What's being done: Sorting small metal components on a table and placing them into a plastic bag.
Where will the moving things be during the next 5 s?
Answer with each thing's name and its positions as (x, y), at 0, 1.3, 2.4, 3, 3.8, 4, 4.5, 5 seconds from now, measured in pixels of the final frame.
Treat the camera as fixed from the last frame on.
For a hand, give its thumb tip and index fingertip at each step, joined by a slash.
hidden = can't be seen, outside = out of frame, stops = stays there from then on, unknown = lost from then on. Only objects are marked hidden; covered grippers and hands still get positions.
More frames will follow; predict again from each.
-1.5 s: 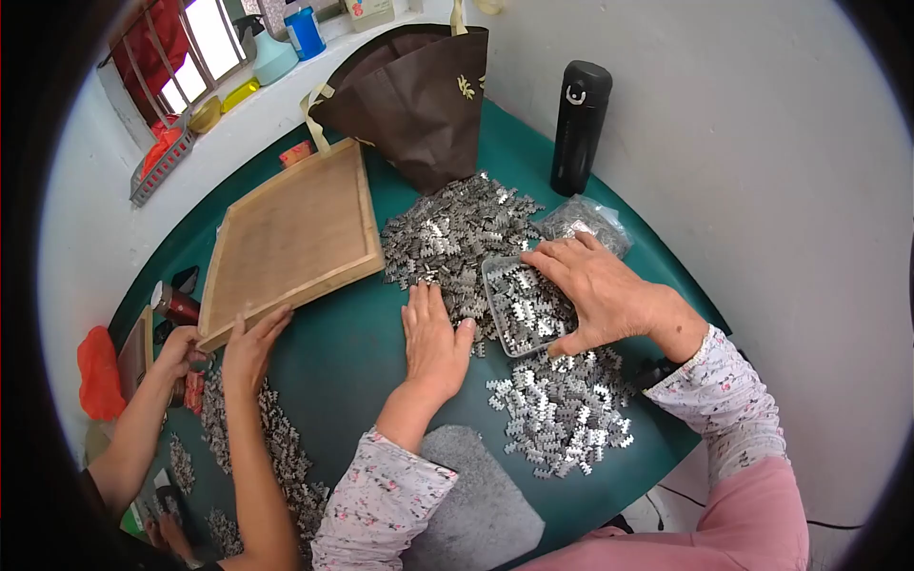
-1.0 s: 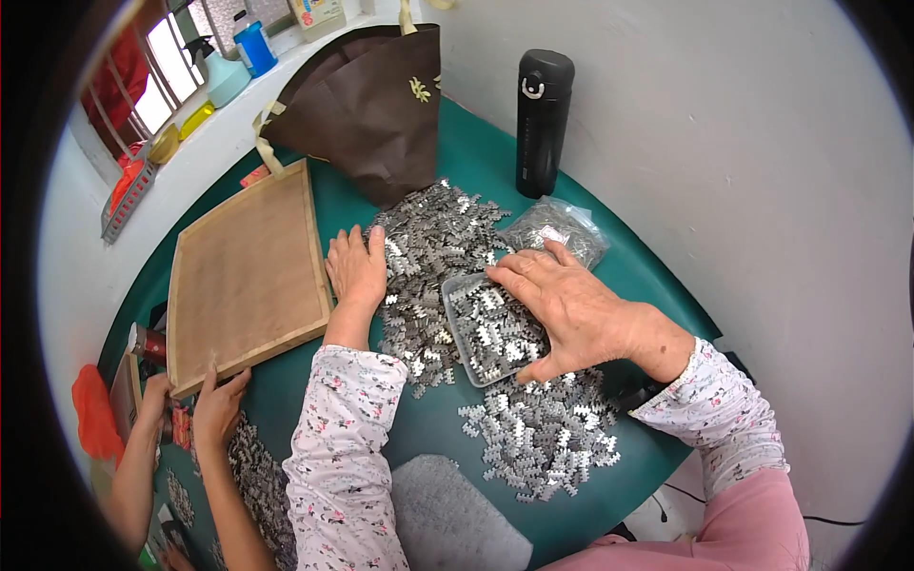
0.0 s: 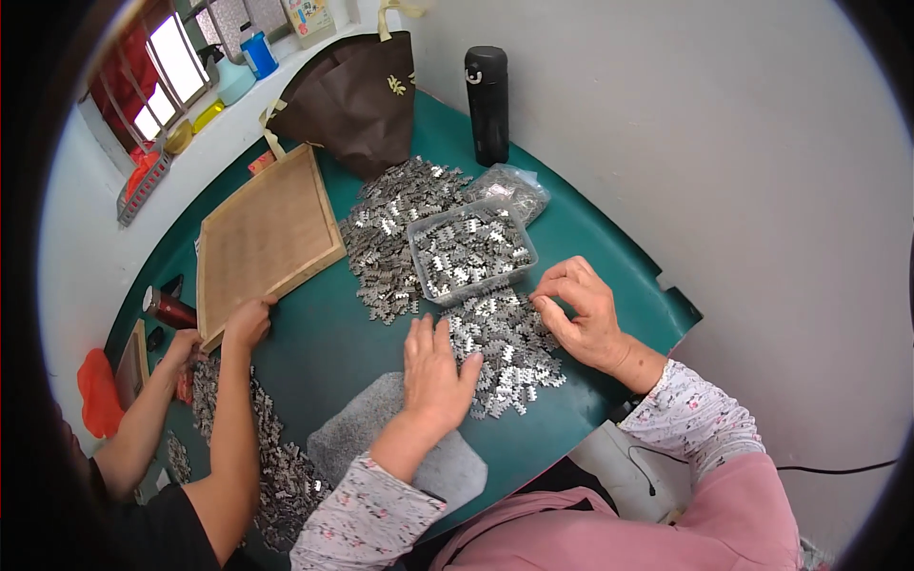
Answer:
clear plastic tub of metal links: (471, 251) (471, 251) (489, 252) (467, 269) stops
left hand: (472, 355)/(441, 322) (499, 352)/(470, 316) (474, 337)/(456, 290) (387, 486)/(378, 470) (359, 516)/(341, 499) (355, 518)/(342, 501) (480, 515)/(480, 514) (478, 488)/(481, 475)
right hand: (538, 308)/(536, 298) (491, 331)/(483, 308) (553, 269)/(560, 264) (387, 315)/(368, 299) (426, 461)/(387, 434) stops

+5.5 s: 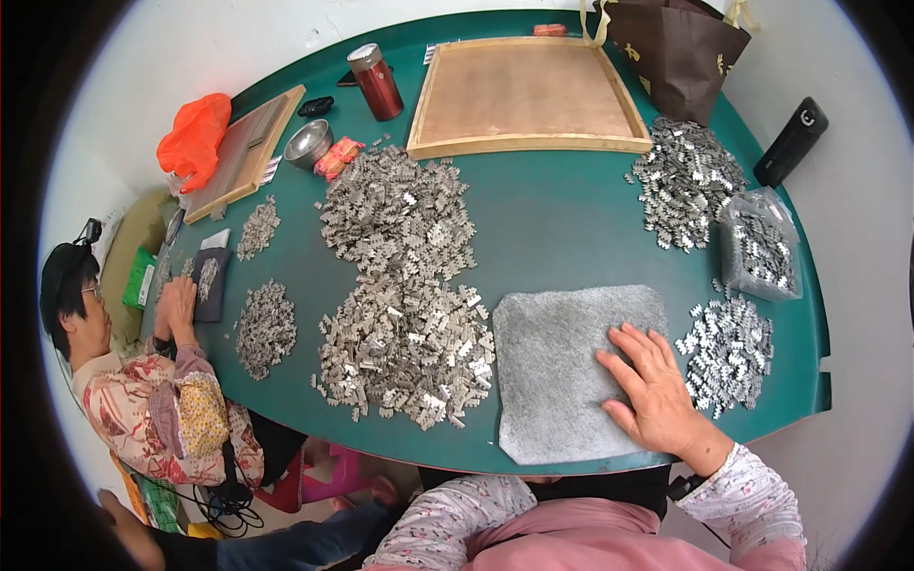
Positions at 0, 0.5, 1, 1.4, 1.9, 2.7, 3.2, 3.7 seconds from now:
brown tote bag with cream handles: (677, 54) (677, 54) (677, 54) (677, 54) (677, 54) (644, 46) (654, 99) (650, 90)
left hand: (544, 440)/(552, 431) (540, 429)/(550, 423) (526, 444)/(537, 435) (505, 480)/(514, 467) (428, 324)/(443, 306) (474, 182)/(489, 147) (583, 153)/(609, 135) (574, 174)/(589, 156)
right hand: (607, 408)/(603, 354) (611, 432)/(605, 377) (612, 414)/(606, 362) (606, 400)/(605, 353) (666, 147)/(665, 105) (621, 109)/(618, 99) (676, 243)/(678, 210) (684, 90)/(688, 48)

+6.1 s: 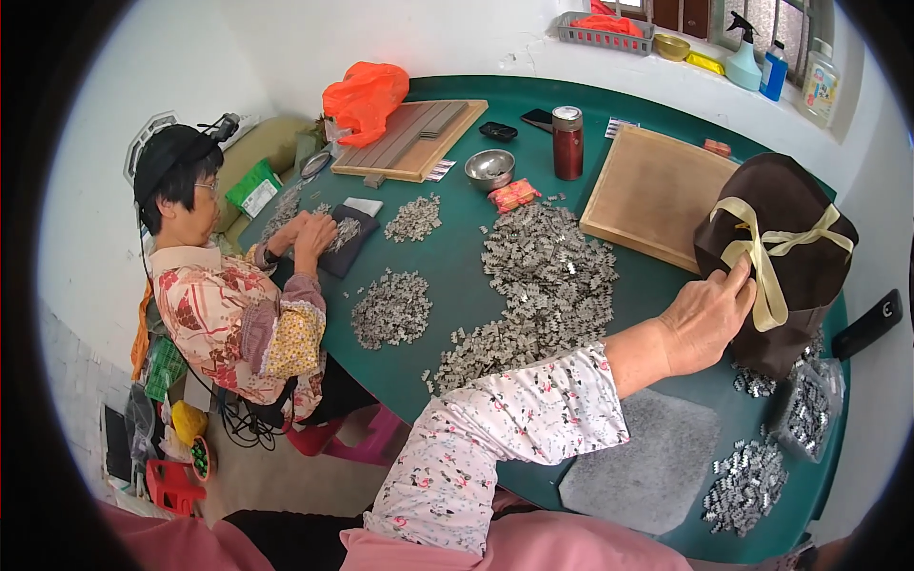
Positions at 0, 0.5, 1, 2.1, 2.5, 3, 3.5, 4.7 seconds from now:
brown tote bag with cream handles: (775, 260) (776, 260) (771, 258) (775, 261) (779, 246) (779, 249) (792, 233) (817, 222)
left hand: (720, 320)/(742, 285) (719, 319)/(742, 283) (723, 315)/(747, 273) (601, 291)/(610, 266) (585, 301)/(606, 269) (595, 306)/(616, 271) (566, 307)/(582, 274) (532, 317)/(542, 292)

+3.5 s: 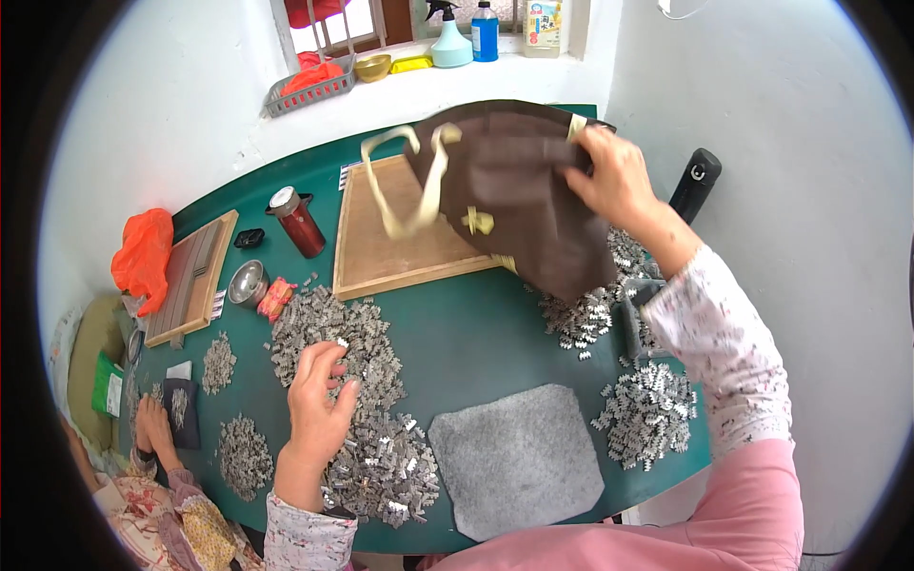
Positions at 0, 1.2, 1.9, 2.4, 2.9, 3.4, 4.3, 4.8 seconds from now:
brown tote bag with cream handles: (517, 193) (572, 149) (545, 170) stops
left hand: (351, 386)/(344, 351) (333, 410)/(326, 384) (361, 436)/(357, 416) (415, 423)/(418, 401) (430, 436)/(434, 417) (474, 443)/(481, 427) (488, 464)/(495, 448) (479, 477)/(489, 463)
right hand: (574, 171)/(581, 146) (602, 151)/(617, 136) (630, 189)/(647, 137) (597, 423)/(594, 380) (549, 474)/(545, 447) stops

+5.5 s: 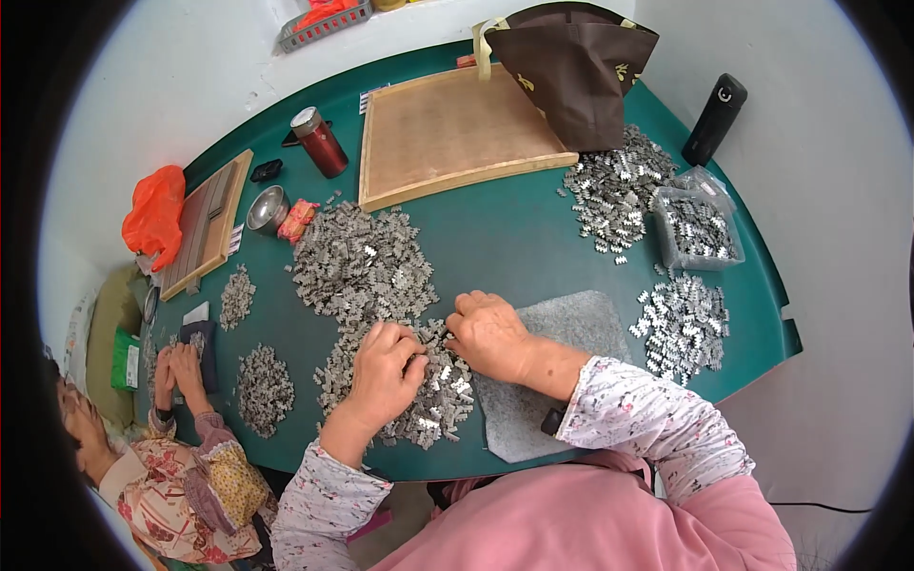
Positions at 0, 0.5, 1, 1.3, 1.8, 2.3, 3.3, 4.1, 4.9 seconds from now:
small metal link: hidden (416, 334) (416, 335) (414, 329) (430, 329) (448, 337) (475, 344) (466, 343) (450, 332)
small metal link: hidden hidden hidden hidden (504, 337) (505, 334) (492, 342) (476, 343) (487, 331)
left hand: (420, 360)/(417, 354) (419, 345)/(420, 336) (413, 334)/(421, 326) (397, 327)/(411, 318) (425, 336)/(425, 313) (446, 341)/(448, 328) (470, 348)/(475, 340) (463, 340)/(471, 343) (451, 334)/(455, 334)
right hand: (454, 342)/(459, 335) (447, 341)/(450, 334) (446, 292)/(448, 287) (435, 301)/(438, 286) (511, 334)/(507, 329) (512, 338)/(508, 330) (499, 349)/(499, 335) (481, 341)/(478, 332) (490, 330)/(477, 321)

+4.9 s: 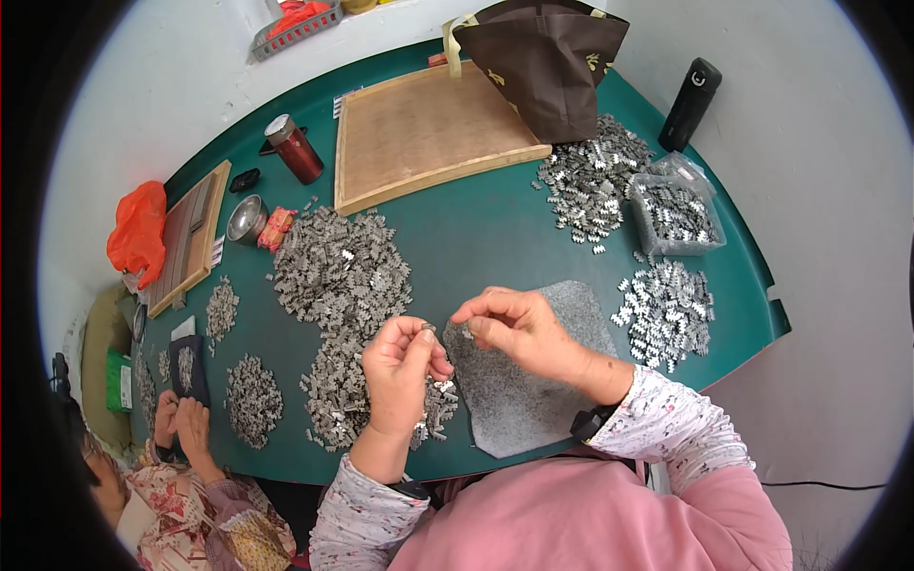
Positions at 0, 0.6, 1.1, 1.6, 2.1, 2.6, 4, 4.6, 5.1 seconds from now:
small metal link: (430, 330) (438, 327) (435, 332) (432, 333) (373, 337) (371, 343) (433, 352) (386, 354) (396, 343)
small metal link: (467, 327) (448, 322) (445, 330) (440, 332) (379, 337) (377, 345) (439, 351) (392, 353) (402, 341)
small metal link: hidden hidden hidden hidden hidden (409, 279) (446, 350) (400, 354) (408, 343)
left hand: (431, 332)/(436, 332) (435, 330)/(438, 328) (432, 337)/(432, 336) (432, 337)/(438, 334) (370, 338)/(379, 339) (368, 342)/(374, 340) (438, 354)/(444, 351) (386, 357)/(397, 349) (399, 343)/(409, 336)
right hand: (469, 326)/(456, 318) (451, 328)/(449, 318) (451, 334)/(451, 326) (447, 336)/(447, 326) (398, 268)/(406, 258) (414, 283)/(418, 275) (451, 353)/(451, 345) (404, 290)/(406, 278) (439, 287)/(432, 278)

